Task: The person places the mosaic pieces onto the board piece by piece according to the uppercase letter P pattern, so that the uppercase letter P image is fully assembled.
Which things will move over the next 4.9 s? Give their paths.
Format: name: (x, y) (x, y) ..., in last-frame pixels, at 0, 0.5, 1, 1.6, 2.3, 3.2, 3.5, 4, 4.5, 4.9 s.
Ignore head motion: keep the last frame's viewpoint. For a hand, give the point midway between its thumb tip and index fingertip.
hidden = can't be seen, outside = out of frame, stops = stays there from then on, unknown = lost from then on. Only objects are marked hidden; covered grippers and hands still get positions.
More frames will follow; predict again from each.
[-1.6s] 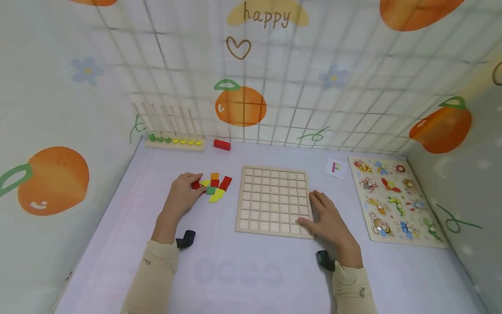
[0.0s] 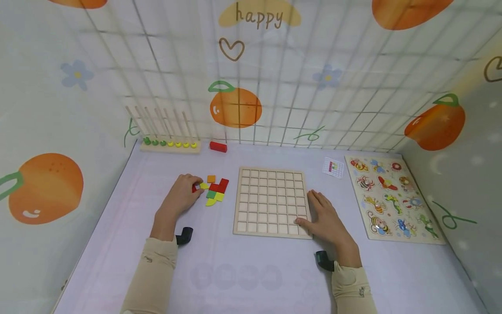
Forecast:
yellow curved mosaic piece: (205, 186) (204, 186) (204, 185) (217, 183) (260, 182) (277, 181) stops
left hand: (202, 187) (201, 187) (201, 186) (215, 184) (258, 183) (276, 182) stops

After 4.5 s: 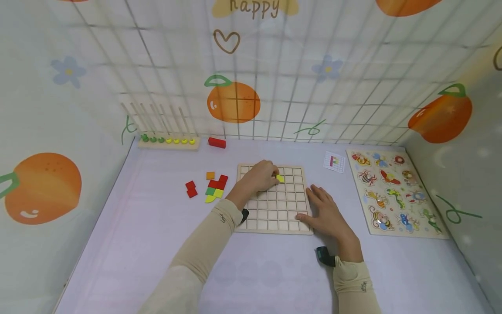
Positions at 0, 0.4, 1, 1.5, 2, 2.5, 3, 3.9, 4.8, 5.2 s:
left hand: (278, 179) (278, 179) (278, 179) (278, 178) (278, 179) (278, 179) (276, 177) (226, 173) (206, 174) (207, 176)

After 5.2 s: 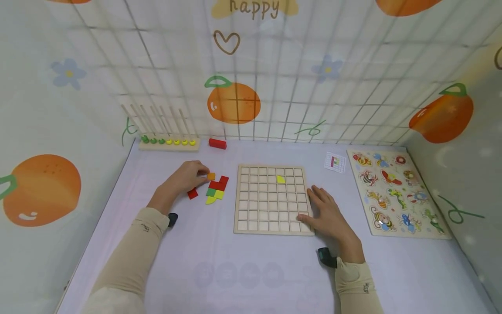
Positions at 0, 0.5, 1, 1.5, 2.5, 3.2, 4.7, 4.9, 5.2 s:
orange square mosaic piece: (211, 176) (212, 174) (238, 170) (262, 174) (273, 179) stops
left hand: (207, 177) (210, 175) (235, 172) (259, 176) (269, 179) stops

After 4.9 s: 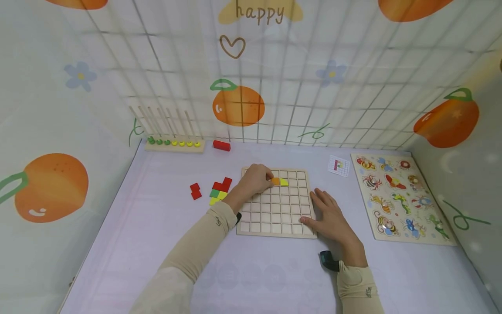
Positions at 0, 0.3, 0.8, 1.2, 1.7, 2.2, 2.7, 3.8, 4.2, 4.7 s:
red square mosaic piece: (196, 194) (196, 194) (196, 194) (196, 194) (196, 194) (196, 194) (196, 194) (195, 195) (193, 193) (204, 184)
left hand: (271, 180) (271, 180) (269, 179) (247, 177) (196, 186) (188, 194) (191, 196) (192, 197) (190, 195) (200, 186)

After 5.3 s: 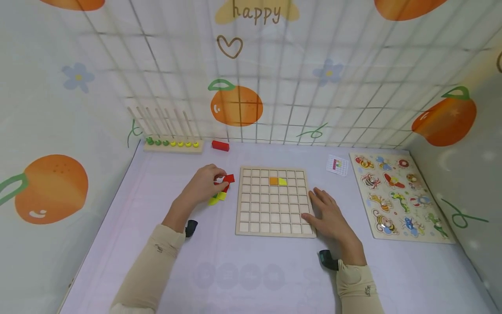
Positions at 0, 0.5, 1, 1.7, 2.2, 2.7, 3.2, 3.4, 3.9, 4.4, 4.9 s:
red square mosaic piece: (230, 178) (252, 178) (261, 181) stops
left hand: (226, 181) (247, 180) (257, 181) (261, 181) (261, 180) (261, 181) (261, 180) (261, 180) (246, 178) (223, 179) (194, 185)

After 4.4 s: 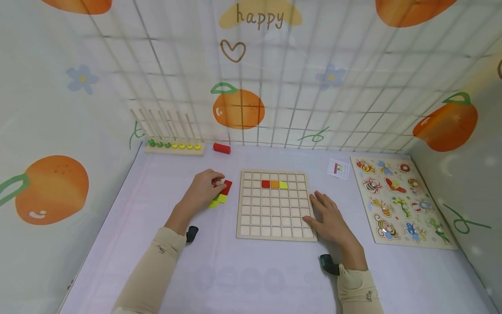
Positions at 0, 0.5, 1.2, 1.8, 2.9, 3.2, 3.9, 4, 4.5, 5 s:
red square mosaic piece: (195, 189) (195, 189) (195, 189) (195, 189) (195, 188) (199, 186) (217, 180) (220, 181) (244, 183) (258, 187)
left hand: (224, 182) (196, 187) (190, 192) (192, 191) (191, 191) (196, 188) (213, 183) (218, 183) (241, 185) (255, 188)

